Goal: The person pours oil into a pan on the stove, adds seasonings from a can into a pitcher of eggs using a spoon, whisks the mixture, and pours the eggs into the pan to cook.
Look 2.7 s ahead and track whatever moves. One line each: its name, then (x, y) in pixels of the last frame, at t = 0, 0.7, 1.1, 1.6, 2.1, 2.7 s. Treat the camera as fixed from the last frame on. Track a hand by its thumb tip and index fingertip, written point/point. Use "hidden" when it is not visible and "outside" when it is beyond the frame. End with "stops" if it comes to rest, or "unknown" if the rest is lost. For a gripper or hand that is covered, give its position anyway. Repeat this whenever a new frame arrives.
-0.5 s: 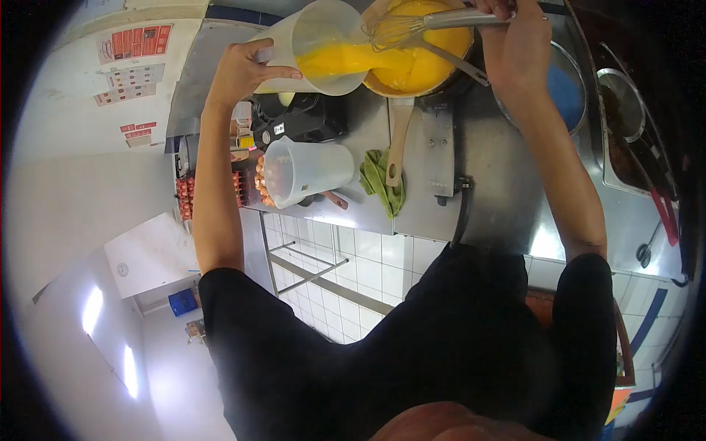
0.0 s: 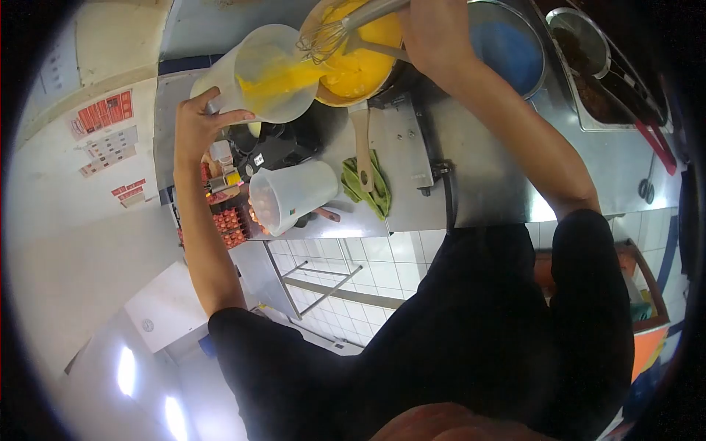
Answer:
translucent plastic pitcher with beaten egg: (257, 77) (243, 85) (226, 100) (222, 141) (179, 243) (215, 253)
metal wire whisk: (351, 23) (339, 43) (318, 64) (226, 90) hidden hidden
left hand: (250, 114)/(223, 100) (279, 121)/(240, 109) (289, 128)/(251, 116) (235, 120)/(221, 131) (146, 262)/(148, 252) (206, 267)/(207, 266)
right hand: outside outside/(392, 1) outside/(352, 24) (178, 69)/(194, 71) (144, 286)/(149, 258) (399, 193)/(407, 186)

